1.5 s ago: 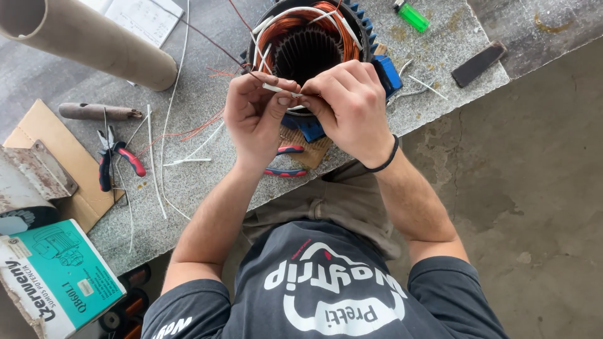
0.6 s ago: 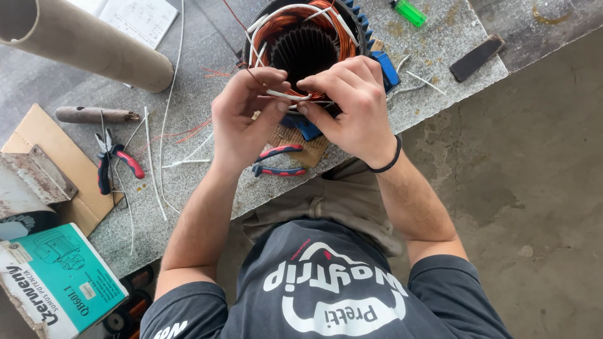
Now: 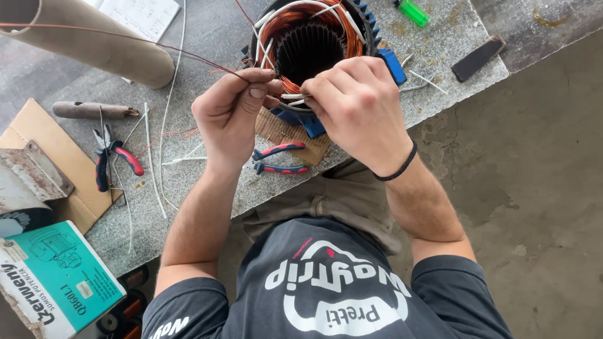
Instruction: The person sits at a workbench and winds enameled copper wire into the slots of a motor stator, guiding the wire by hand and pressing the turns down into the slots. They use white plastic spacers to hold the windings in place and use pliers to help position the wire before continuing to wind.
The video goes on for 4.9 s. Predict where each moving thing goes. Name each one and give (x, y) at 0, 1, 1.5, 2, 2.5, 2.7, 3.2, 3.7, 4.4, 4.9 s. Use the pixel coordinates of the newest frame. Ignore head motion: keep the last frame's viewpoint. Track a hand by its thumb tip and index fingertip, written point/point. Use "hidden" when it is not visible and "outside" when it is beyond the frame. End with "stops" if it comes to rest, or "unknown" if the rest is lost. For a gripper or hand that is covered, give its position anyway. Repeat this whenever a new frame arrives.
short white insulating sleeve: (293, 96) (283, 99) (285, 101) (280, 83) (270, 86) (264, 90) (259, 87) (255, 79) (255, 70) (257, 71)
copper lead wire strands: (160, 45) (195, 44) (140, 89) (186, 135) (203, 132) (212, 128) (219, 125) (236, 130) (232, 136) (239, 134)
copper lead wire strands: (245, 13) (245, 13) (245, 13) (245, 13) (245, 13) (245, 13) (245, 13) (245, 13) (200, 0) (182, 0)
left hand: (260, 83)/(268, 74) (254, 84)/(266, 76) (228, 97)/(225, 86) (245, 173)/(244, 147) (251, 103)/(231, 68) (253, 95)/(238, 70) (253, 84)/(247, 74) (253, 86)/(249, 77) (240, 77)/(250, 62) (245, 73)/(251, 61)
right hand: (305, 98)/(306, 87) (291, 101)/(292, 93) (298, 102)/(294, 92) (291, 90)/(287, 79) (283, 94)/(275, 80) (274, 97)/(267, 82) (263, 94)/(265, 84) (260, 89)/(261, 79) stops

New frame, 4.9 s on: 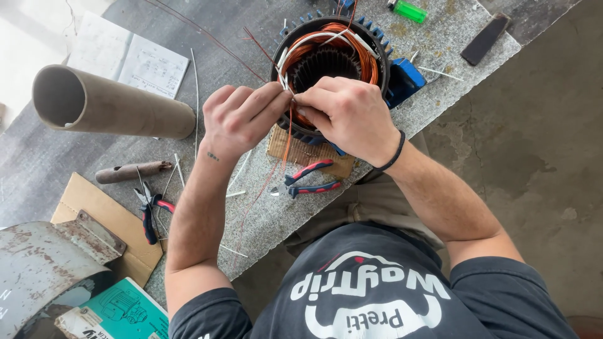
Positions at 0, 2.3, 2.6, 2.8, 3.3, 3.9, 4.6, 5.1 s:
short white insulating sleeve: (293, 97) hidden (323, 105) (317, 112) (308, 114) (311, 111) (320, 110) (331, 108)
copper lead wire strands: (282, 160) hidden (278, 160) (268, 193) (278, 177) (256, 196) (251, 181) (318, 185)
copper lead wire strands: (215, 41) hidden hidden (278, 89) (207, 103) (212, 99) (262, 160) (298, 167)

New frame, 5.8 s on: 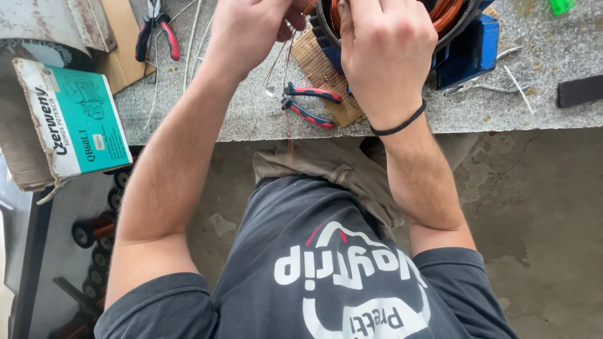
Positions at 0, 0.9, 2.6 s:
copper lead wire strands: (286, 89) (253, 61) hidden
copper lead wire strands: (274, 64) outside hidden
left hand: outside/(307, 10) outside (247, 20)/(266, 6)
right hand: (353, 10)/(353, 1) outside (329, 5)/(332, 2)

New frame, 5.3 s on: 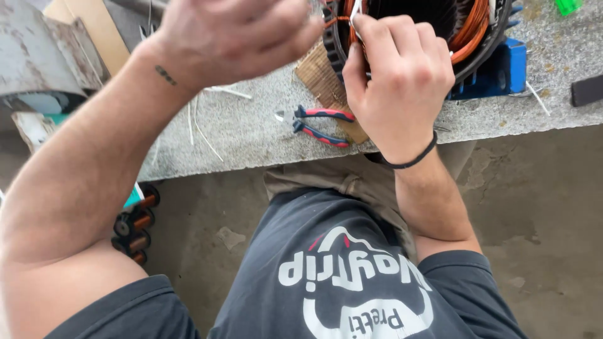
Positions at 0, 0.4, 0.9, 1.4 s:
short white insulating sleeve: (354, 24) (333, 27) hidden hidden
copper lead wire strands: hidden (239, 94) (239, 97) (282, 21)
copper lead wire strands: hidden outside outside (269, 24)
left hand: (276, 23)/(295, 15) (292, 32)/(313, 24) (293, 20)/(306, 16) (305, 32)/(294, 25)
right hand: (364, 53)/(359, 25) (342, 42)/(342, 29) (331, 36)/(328, 10) (329, 48)/(326, 9)

